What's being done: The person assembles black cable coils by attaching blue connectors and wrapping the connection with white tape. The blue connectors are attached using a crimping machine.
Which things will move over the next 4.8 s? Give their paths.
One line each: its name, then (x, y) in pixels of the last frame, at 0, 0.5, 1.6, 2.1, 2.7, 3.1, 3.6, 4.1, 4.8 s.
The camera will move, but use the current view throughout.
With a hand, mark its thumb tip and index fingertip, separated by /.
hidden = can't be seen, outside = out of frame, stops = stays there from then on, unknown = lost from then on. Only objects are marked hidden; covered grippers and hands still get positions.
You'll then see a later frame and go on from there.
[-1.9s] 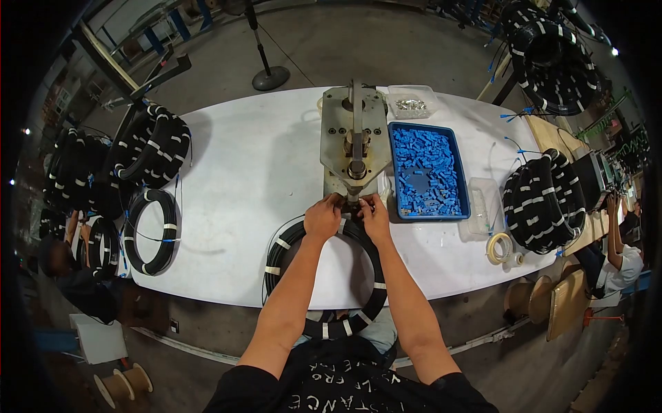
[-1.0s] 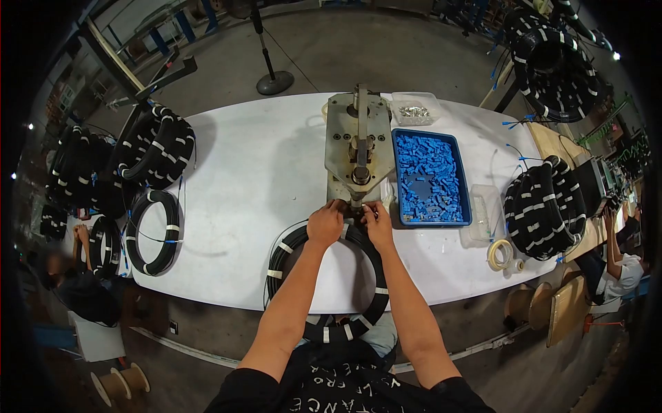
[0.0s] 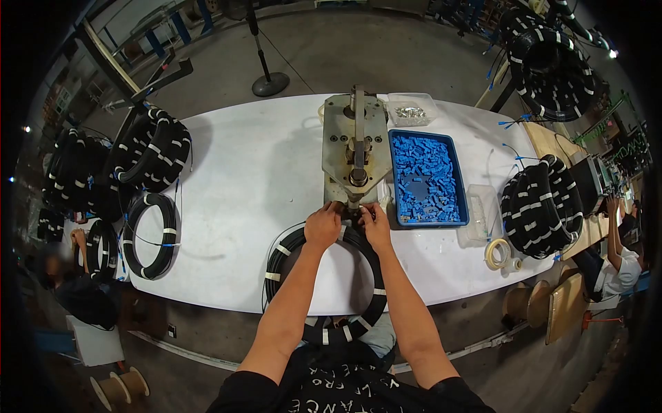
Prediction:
black cable coil with white tape bands: (326, 283) (326, 282) (326, 282) (326, 283) (325, 281) (330, 280) (339, 279) (378, 280) (389, 274)
left hand: (336, 211)/(338, 208) (337, 212)/(338, 208) (336, 214)/(337, 207) (338, 211)/(338, 208) (340, 211)/(336, 211) (340, 215)/(337, 215) (348, 220)/(344, 221) (392, 226)/(389, 227) (417, 230)/(415, 225)
right hand: (361, 208)/(360, 209) (361, 208)/(360, 209) (361, 208)/(360, 209) (361, 208)/(360, 206) (361, 210)/(361, 204) (365, 219)/(366, 212) (366, 222)/(370, 219) (407, 230)/(411, 225) (425, 227)/(426, 225)

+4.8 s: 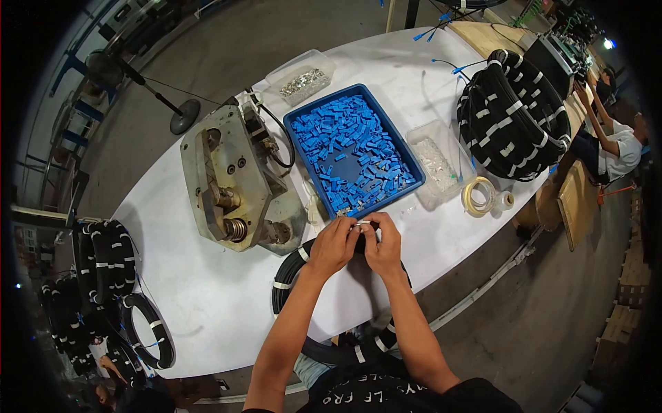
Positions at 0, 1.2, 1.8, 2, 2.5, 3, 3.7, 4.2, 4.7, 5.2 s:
left hand: (356, 229)/(351, 223) (345, 219)/(343, 217) (346, 228)/(343, 219) (348, 229)/(344, 220) (348, 230)/(344, 220) (346, 230)/(345, 221) (347, 230)/(348, 220) (344, 224)/(339, 214) stops

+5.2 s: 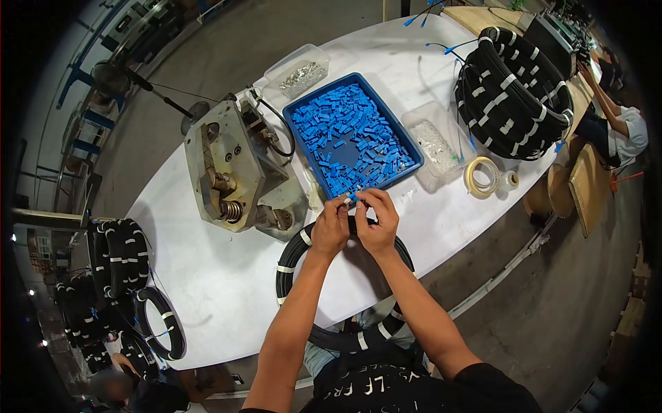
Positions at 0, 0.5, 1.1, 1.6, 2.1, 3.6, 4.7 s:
black cable coil with white tape bands: (345, 284) (345, 284) (346, 287) (342, 297) (326, 325) (319, 319) (328, 317)
small blue connector housing: (354, 196) (355, 197) (351, 195) (334, 224) (289, 317) (298, 335) (334, 302)
left hand: (345, 207)/(340, 201) (346, 207)/(343, 203) (347, 203)/(347, 197) (328, 234)/(325, 226) (296, 311)/(294, 304) (300, 328)/(297, 326) (311, 315)/(312, 310)
right hand: (360, 203)/(360, 193) (363, 201)/(361, 190) (358, 198)/(356, 187) (340, 224)/(337, 216) (286, 332)/(281, 322) (293, 347)/(288, 341) (343, 296)/(329, 299)

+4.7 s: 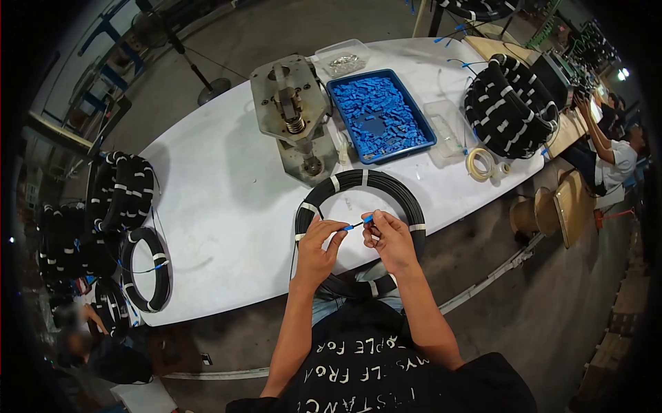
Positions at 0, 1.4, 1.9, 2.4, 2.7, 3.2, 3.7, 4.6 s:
small blue connector housing: (368, 220) (364, 222) (363, 223) (365, 225) (364, 223) (365, 219) (364, 217) (407, 198)
left hand: (344, 232)/(346, 227) (356, 230)/(355, 223) (356, 230)/(354, 223) (361, 232)/(361, 223) (360, 229)/(359, 221) (355, 227)/(354, 220) (358, 225)/(356, 216) (386, 200)/(394, 193)
right hand: (378, 212)/(363, 218) (372, 218)/(360, 216) (371, 219)/(359, 216) (372, 219)/(362, 218) (372, 216)/(362, 216) (375, 214)/(365, 214) (372, 211)/(362, 212) (408, 197)/(410, 194)

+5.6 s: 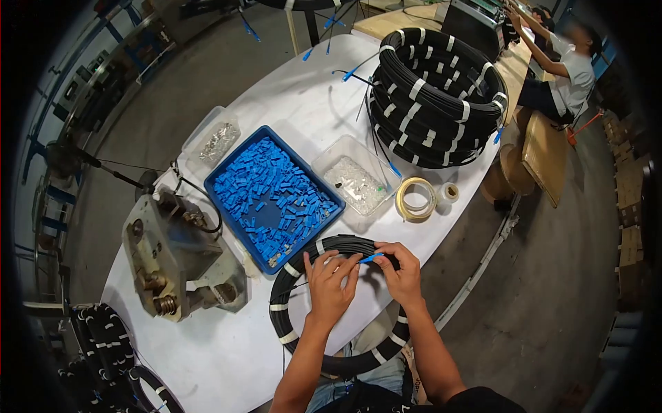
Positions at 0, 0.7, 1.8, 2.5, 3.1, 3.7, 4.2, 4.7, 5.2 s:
black cable coil with white tape bands: (340, 305) (345, 279) (346, 283) (343, 287) (337, 296) (331, 319) (325, 342) (323, 363) (326, 363)
small blue connector housing: (378, 255) (358, 233) (351, 231) (343, 230) (328, 243) (303, 313) (294, 356) (291, 379) (293, 370)
small clear plastic cap: hidden hidden hidden (355, 201) (337, 229) (310, 313) (295, 360) (292, 380) (296, 365)
left hand: (353, 268)/(359, 255) (356, 241)/(355, 234) (345, 236)/(345, 234) (340, 236)/(339, 234) (324, 248)/(327, 240) (302, 315)/(301, 306) (293, 358)/(288, 351) (292, 378)/(284, 372) (293, 378)/(287, 372)
right hand: (376, 255)/(379, 250) (364, 237)/(364, 229) (364, 201)/(363, 201) (359, 202)/(360, 200) (338, 234)/(335, 224) (318, 320)/(318, 307) (306, 362)/(300, 356) (303, 381)/(297, 374) (302, 365)/(297, 356)

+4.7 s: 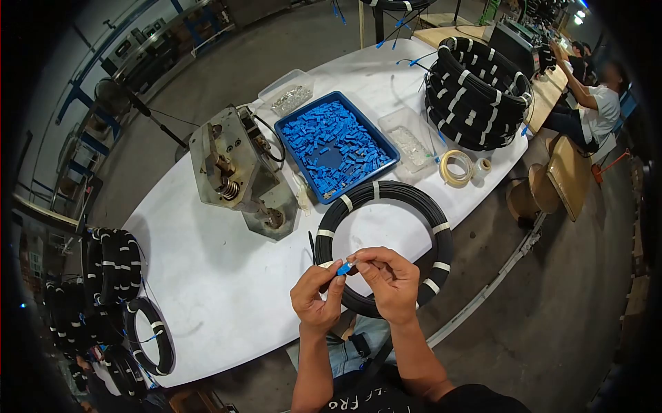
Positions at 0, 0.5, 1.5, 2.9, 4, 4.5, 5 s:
black cable coil with white tape bands: (383, 249) (382, 257) (385, 250) (378, 252) (326, 287) (330, 284) (312, 306)
small blue connector housing: (344, 268) (347, 263) (353, 250) (325, 259) hidden hidden hidden
small clear plastic cap: (350, 263) (351, 256) (355, 243) hidden hidden hidden hidden
left hand: (342, 274)/(338, 262) (342, 275)/(339, 264) (350, 262)/(347, 254) (323, 245)/(318, 231) (282, 285)/(280, 267) (282, 284)/(265, 268) (278, 278)/(261, 263)
right hand: (360, 265)/(357, 254) (358, 257)/(355, 246) (355, 255)/(355, 239) (433, 249)/(445, 219) (277, 252)/(277, 243) (293, 227)/(292, 224) (338, 249)/(322, 231)

